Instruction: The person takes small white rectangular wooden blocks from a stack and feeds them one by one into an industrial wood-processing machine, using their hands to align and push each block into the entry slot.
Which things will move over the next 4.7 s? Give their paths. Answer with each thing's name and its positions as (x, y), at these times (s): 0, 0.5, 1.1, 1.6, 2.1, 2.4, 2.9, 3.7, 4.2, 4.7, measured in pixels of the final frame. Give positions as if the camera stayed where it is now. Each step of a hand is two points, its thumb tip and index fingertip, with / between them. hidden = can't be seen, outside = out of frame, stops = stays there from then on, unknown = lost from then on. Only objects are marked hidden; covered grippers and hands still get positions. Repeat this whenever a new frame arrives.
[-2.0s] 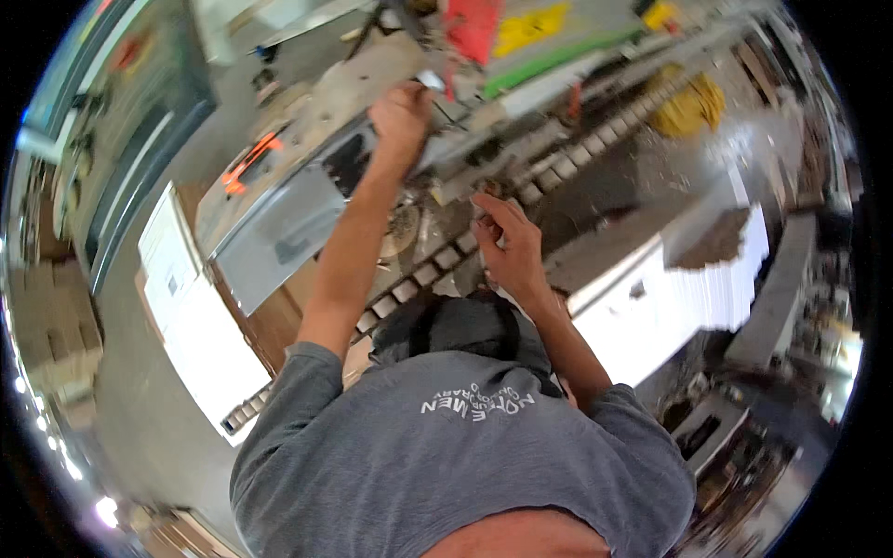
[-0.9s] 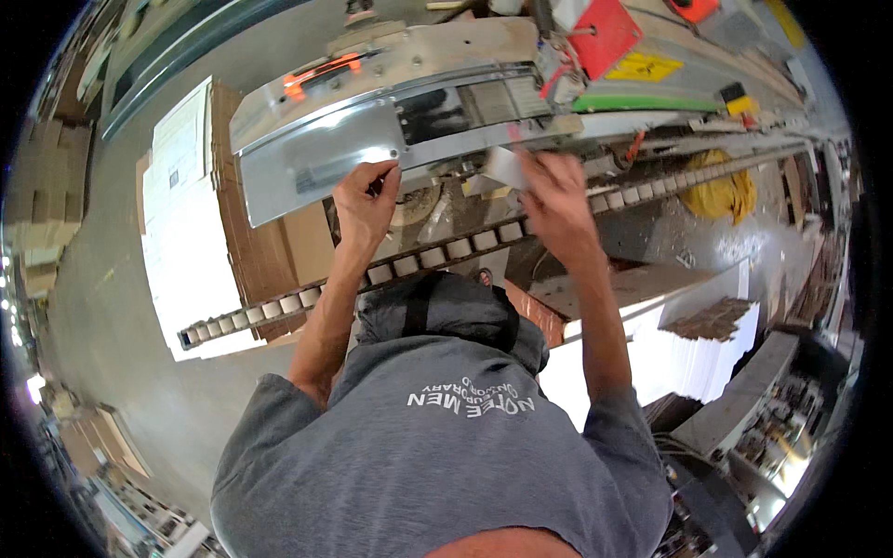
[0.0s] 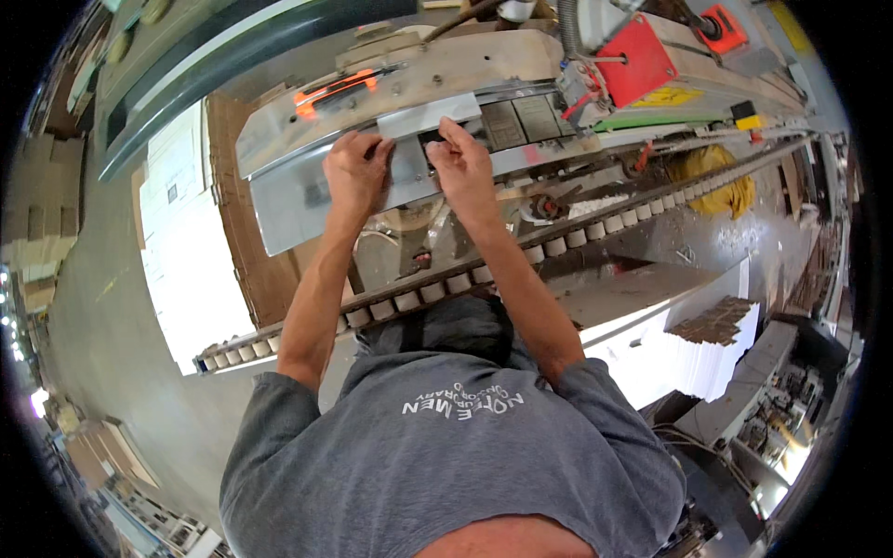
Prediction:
small white wooden block: (428, 116) (508, 95) hidden hidden hidden hidden hidden hidden hidden hidden
small white wooden block: hidden hidden hidden (625, 354) (578, 221) (438, 146) (428, 118) (510, 96) hidden hidden
left hand: (390, 143)/(381, 140) (469, 116)/(460, 115) (510, 107)/(497, 94) (474, 153)/(474, 145) (441, 185)/(438, 177) (384, 203)/(381, 195) (382, 153)/(369, 143) (487, 112)/(475, 113) (510, 155)/(506, 143) (642, 324)/(654, 311)
right hand: (433, 146)/(445, 123) (497, 122)/(514, 102) (606, 287)/(620, 269) (613, 368)/(634, 357) (588, 252)/(596, 223) (445, 161)/(424, 135) (435, 152)/(446, 130) (513, 120)/(531, 101) (575, 273)/(580, 257) (637, 385)/(646, 389)

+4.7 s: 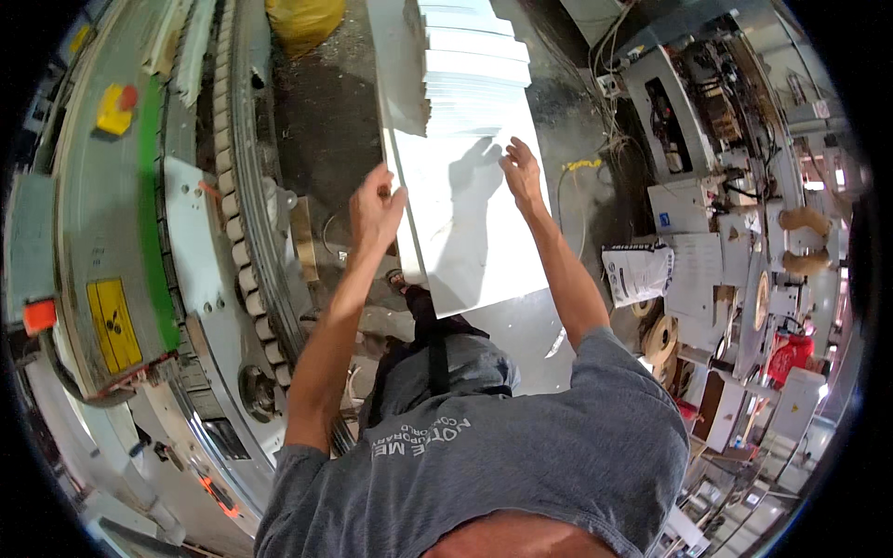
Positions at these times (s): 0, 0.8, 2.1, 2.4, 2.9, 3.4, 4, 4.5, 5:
stack of white wooden blocks: (474, 98) (468, 102) (481, 178) (479, 182) (481, 198) stops
small white wooden block: (477, 70) (462, 85) (481, 153) (499, 161) (481, 165) (255, 474) (235, 473) (214, 444) (180, 388)
left hand: (405, 190)/(392, 165) (439, 151)/(435, 143) (442, 226)/(430, 209) (448, 190)/(436, 141) (451, 206)/(444, 170) (277, 478)/(260, 481) (264, 486)/(257, 494) (240, 459)/(239, 464) (199, 387)/(201, 393)
right hand: (506, 161)/(517, 141) (484, 149)/(488, 144) (499, 217)/(502, 203) (502, 228)/(513, 201) (517, 247)/(528, 223) (329, 431)/(306, 432) (256, 466)/(238, 449) (238, 445)/(218, 424) (204, 388)/(183, 368)

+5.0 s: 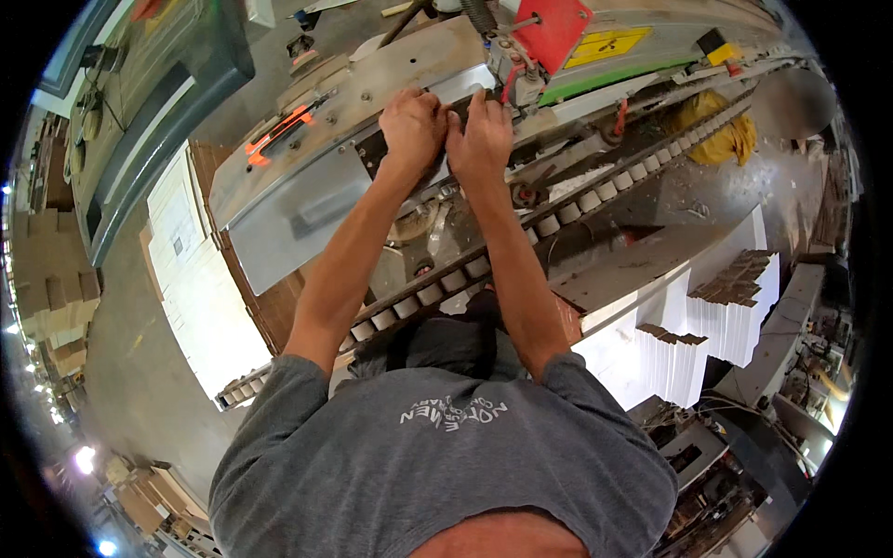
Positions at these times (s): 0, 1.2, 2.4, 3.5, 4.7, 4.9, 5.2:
small white wooden block: hidden (548, 220) (413, 112) hidden hidden hidden hidden
small white wooden block: hidden hidden hidden (690, 357) (350, 151) (361, 141) (401, 117)
left hand: (445, 109)/(433, 111) (388, 224)/(385, 210) (382, 144)/(372, 142) (408, 169)/(409, 159) (324, 192)/(311, 183) (334, 175)/(324, 174) (372, 149)/(364, 148)
right hand: (454, 119)/(483, 94) (564, 250)/(567, 214) (408, 142)/(421, 114) (681, 362)/(706, 351) (360, 183)/(366, 161) (361, 175)/(373, 146) (395, 150)/(407, 120)

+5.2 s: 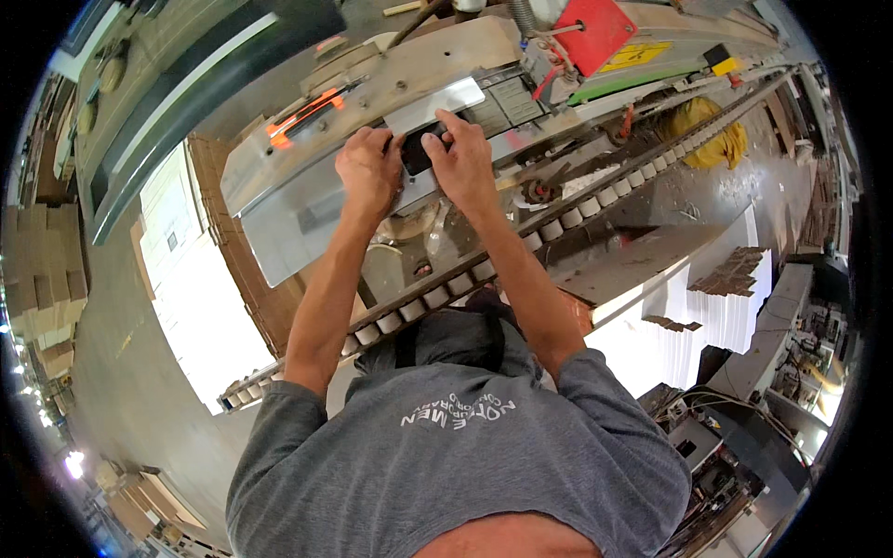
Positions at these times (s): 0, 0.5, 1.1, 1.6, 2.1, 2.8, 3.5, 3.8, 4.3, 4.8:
small white wooden block: (434, 106) (487, 82) hidden hidden hidden hidden hidden hidden hidden hidden
small white wooden block: hidden hidden (694, 343) (615, 228) (376, 135) (455, 96) hidden hidden hidden hidden
small white wooden block: hidden hidden hidden hidden hidden hidden hidden (688, 336) (671, 290) (377, 138)
left hand: (401, 137)/(392, 135) (481, 97)/(467, 100) (453, 138)/(450, 127) (430, 189)/(427, 180) (342, 189)/(328, 181) (423, 128)/(413, 127) (493, 103)/(479, 88) (433, 144)/(430, 135) (420, 183)/(420, 174) (334, 204)/(326, 195)
right hand: (428, 137)/(441, 109) (494, 110)/(508, 86) (688, 350)/(709, 340) (622, 258)/(636, 228) (405, 165)/(402, 136) (449, 128)/(462, 103) (602, 254)/(615, 230) (680, 352)/(704, 339) (672, 314)/(684, 295) (403, 141)/(398, 120)

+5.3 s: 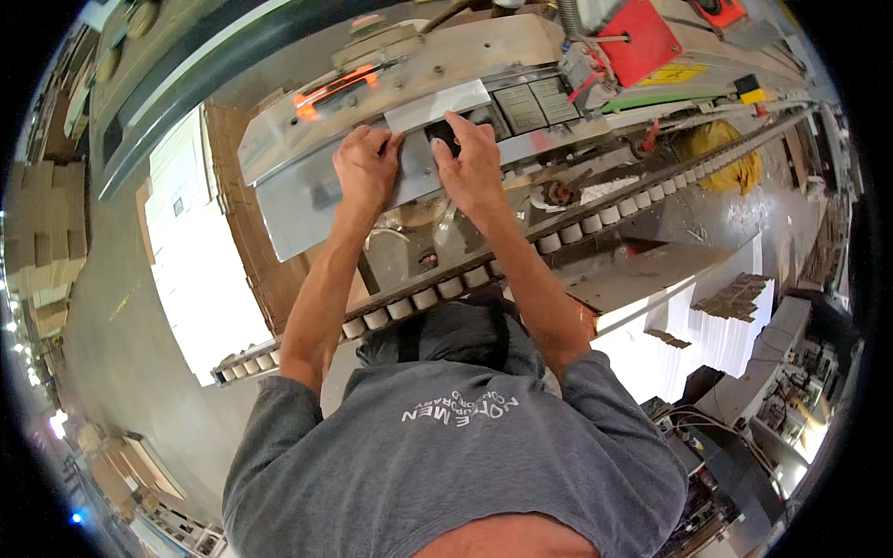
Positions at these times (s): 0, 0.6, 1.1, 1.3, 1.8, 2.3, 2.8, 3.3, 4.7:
small white wooden block: (437, 106) (521, 80) hidden hidden hidden hidden hidden hidden hidden
small white wooden block: hidden hidden hidden (681, 351) (667, 297) (419, 120) (436, 106) (514, 79) hidden
left hand: (399, 137)/(390, 139) (509, 98)/(502, 97) (467, 127)/(466, 118) (449, 136)/(448, 130) (448, 176)/(443, 170) (360, 186)/(350, 179) (398, 136)/(390, 136) (486, 103)/(477, 105) (449, 148)/(450, 141)
right hand: (436, 142)/(450, 113) (528, 119)/(543, 100) (677, 331)/(705, 317) (674, 366)/(697, 355) (665, 315)/(680, 296) (434, 140)/(435, 113) (431, 143)/(450, 116) (511, 108)/(526, 91) (680, 341)/(694, 327)

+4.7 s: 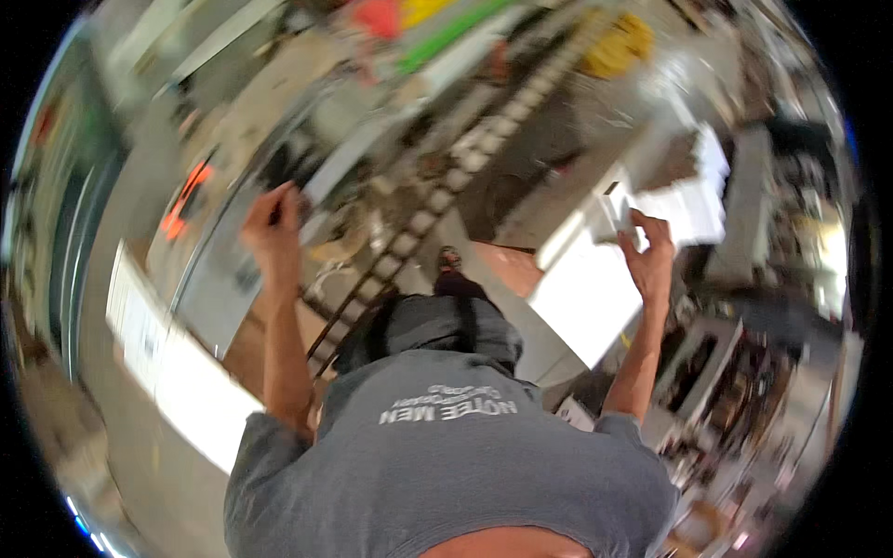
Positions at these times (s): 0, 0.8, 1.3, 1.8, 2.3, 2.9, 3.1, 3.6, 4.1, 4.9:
small white wooden block: (621, 211) (261, 177) (282, 138) (325, 91) hidden hidden hidden hidden hidden hidden
small white wooden block: hidden hidden hidden hidden (616, 216) (637, 236) (486, 160) (265, 175) (267, 159) (328, 93)
left hand: (289, 193)/(288, 186) (243, 229)/(231, 227) (267, 182)/(260, 183) (328, 109)/(318, 115) (301, 150)/(297, 144) (328, 189)/(325, 183) (296, 219)/(290, 214) (245, 244)/(234, 242) (254, 205)/(241, 204) (331, 117)/(321, 121)
right hand: (624, 235)/(632, 212) (283, 204)/(279, 183) (289, 169)/(291, 142) (343, 129)/(344, 101) (608, 225)/(625, 200) (636, 253)/(645, 231) (506, 181)/(501, 149) (288, 197)/(275, 171) (276, 195)/(278, 164) (342, 124)/(345, 97)

